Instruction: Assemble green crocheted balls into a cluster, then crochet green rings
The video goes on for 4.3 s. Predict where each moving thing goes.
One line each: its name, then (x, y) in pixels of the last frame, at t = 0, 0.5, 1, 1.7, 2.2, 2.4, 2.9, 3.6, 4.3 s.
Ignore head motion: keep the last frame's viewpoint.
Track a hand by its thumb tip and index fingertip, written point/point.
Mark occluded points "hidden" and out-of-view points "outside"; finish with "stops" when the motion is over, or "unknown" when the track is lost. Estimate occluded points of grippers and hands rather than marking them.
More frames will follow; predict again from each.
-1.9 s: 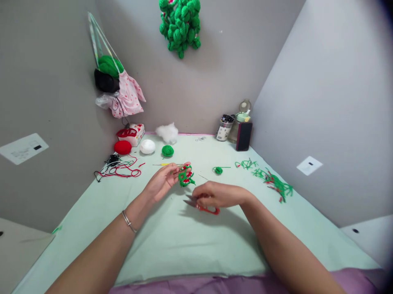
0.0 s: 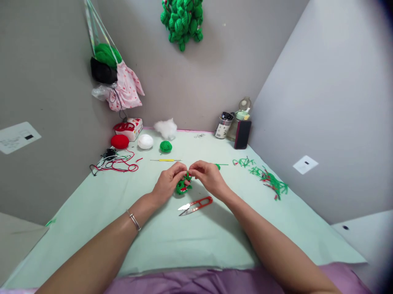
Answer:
orange thread snips: (196, 206) (196, 206) (196, 206) (196, 206) (196, 206) (196, 206) (196, 206) (191, 209) (188, 172)
left hand: (188, 172)/(187, 174) (186, 174)/(185, 175) (189, 173)/(186, 174) (188, 172)/(182, 174) (185, 174)/(186, 172) (186, 173)/(187, 171) (186, 173)/(180, 170) stops
right hand: (190, 172)/(190, 173) (188, 170)/(187, 174) (188, 173)/(187, 173) (190, 171)/(190, 174) (188, 172)/(188, 175) (188, 172)/(188, 175) (191, 172)/(191, 173) (196, 215)/(192, 208) (191, 173)/(193, 179)

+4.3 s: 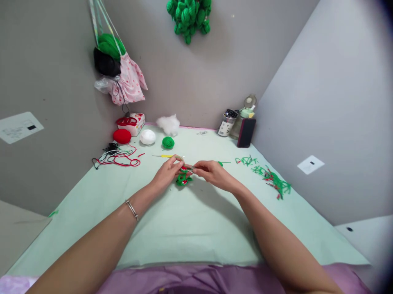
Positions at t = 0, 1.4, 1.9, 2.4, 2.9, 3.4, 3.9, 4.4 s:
orange thread snips: (191, 168) (203, 202) stops
small green crocheted ball with yarn tail: (220, 164) hidden hidden hidden (217, 165) (209, 169) (206, 166) hidden
left hand: (187, 161)/(183, 164) (187, 162)/(181, 164) (193, 167)/(192, 171) (185, 158)/(184, 163) (186, 168)/(185, 170) (188, 167)/(187, 163) (190, 161)/(193, 170) (186, 157)/(188, 164)
right hand: (193, 169)/(195, 176) (197, 171)/(194, 172) (202, 158)/(201, 161) (208, 166)/(206, 169) (219, 158)/(216, 157) (205, 167)/(205, 170) (203, 160)/(204, 163) (202, 157)/(203, 158)

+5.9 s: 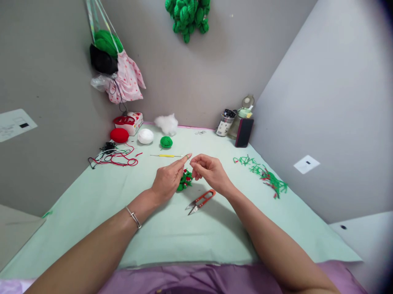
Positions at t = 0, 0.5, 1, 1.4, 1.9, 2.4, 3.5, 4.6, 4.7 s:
left hand: (182, 167)/(190, 154) (182, 169)/(192, 156) (182, 169)/(193, 157) (182, 169)/(192, 156) (182, 170)/(191, 158) (181, 169)/(192, 159) (181, 172)/(191, 162) (185, 165)/(184, 165) (187, 165)/(184, 165)

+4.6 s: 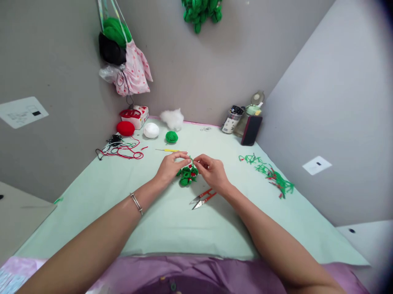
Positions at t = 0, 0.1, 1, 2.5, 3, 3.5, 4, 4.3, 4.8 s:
green and red crocheted cluster: (187, 176) (187, 176) (187, 176) (187, 176) (187, 176) (190, 175) (189, 165) (191, 166) (192, 161)
small green crocheted ball with yarn tail: hidden hidden hidden hidden hidden (208, 168) (201, 180) (197, 188) (200, 172)
left hand: (191, 160)/(190, 160) (193, 160)/(191, 161) (191, 159)/(191, 163) (198, 166)/(198, 163) (196, 157)/(197, 162) (194, 172)/(195, 168) (190, 156)/(187, 157) (194, 160)/(195, 160) (190, 157)/(195, 155)
right hand: (196, 163)/(195, 166) (195, 164)/(194, 166) (197, 163)/(195, 170) (208, 149)/(209, 152) (204, 153)/(205, 156) (227, 140)/(227, 142) (204, 155)/(205, 155) (199, 162)/(195, 156) (203, 155)/(203, 150)

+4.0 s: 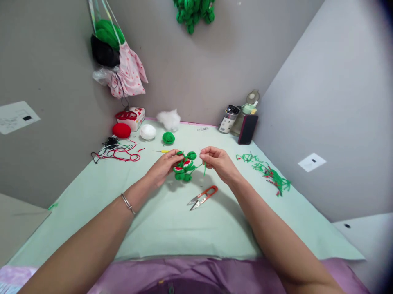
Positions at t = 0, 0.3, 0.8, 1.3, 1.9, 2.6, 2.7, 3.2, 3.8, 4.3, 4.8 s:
green and red crocheted cluster: (184, 167) (186, 167) (187, 162) (187, 159) (192, 169) (193, 173) (189, 169) (184, 167) (189, 169) stops
small green crocheted ball with yarn tail: (198, 181) (194, 189) (196, 173) (194, 174) (202, 174) (199, 188) (197, 178) stops
left hand: (186, 157)/(184, 157) (190, 161)/(191, 161) (187, 158)/(191, 156) (184, 153)/(192, 151) (190, 162)/(189, 158) (196, 166)/(196, 164) (194, 167)/(192, 164) (186, 150)/(192, 160) (194, 166)/(197, 167) (193, 160)/(197, 165) (192, 159)/(196, 166)
right hand: (200, 156)/(201, 156) (195, 163)/(191, 156) (199, 155)/(199, 151) (200, 152)/(204, 154) (202, 154)/(200, 154) (197, 157)/(198, 158) (199, 156)/(198, 156) (199, 155)/(199, 155) (200, 154)/(200, 155) (201, 153)/(201, 154) (206, 147)/(205, 153)

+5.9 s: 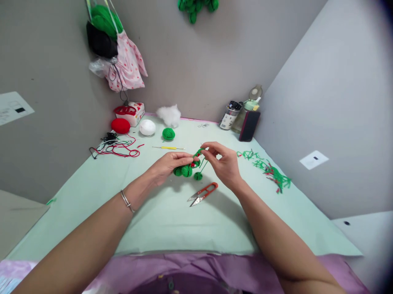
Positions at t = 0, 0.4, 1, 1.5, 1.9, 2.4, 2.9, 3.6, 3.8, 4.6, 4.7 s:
small green crocheted ball with yarn tail: (198, 176) (198, 176) (198, 178) (198, 177) (194, 178) (194, 178) (194, 178) (195, 178) (196, 178) (185, 182) (183, 186)
thin metal sewing needle: hidden hidden hidden (204, 145) (197, 155) (197, 154) (197, 155) hidden hidden hidden hidden
left hand: (194, 159)/(198, 161) (194, 159)/(195, 162) (192, 159)/(195, 159) (193, 159)/(194, 156) (195, 161)/(195, 158) (196, 161)/(195, 158) (196, 162)/(195, 159) (190, 153)/(194, 159) (193, 158)/(193, 160) (195, 157)/(189, 161) (196, 159)/(190, 163)
right hand: (203, 151)/(201, 151) (202, 151)/(201, 151) (199, 154)/(198, 153) (204, 149)/(204, 153) (197, 153)/(200, 154) (197, 154)/(200, 155) (197, 154)/(200, 155) (197, 155)/(196, 158) (195, 155)/(197, 158) (203, 148)/(194, 148) (201, 150)/(191, 151)

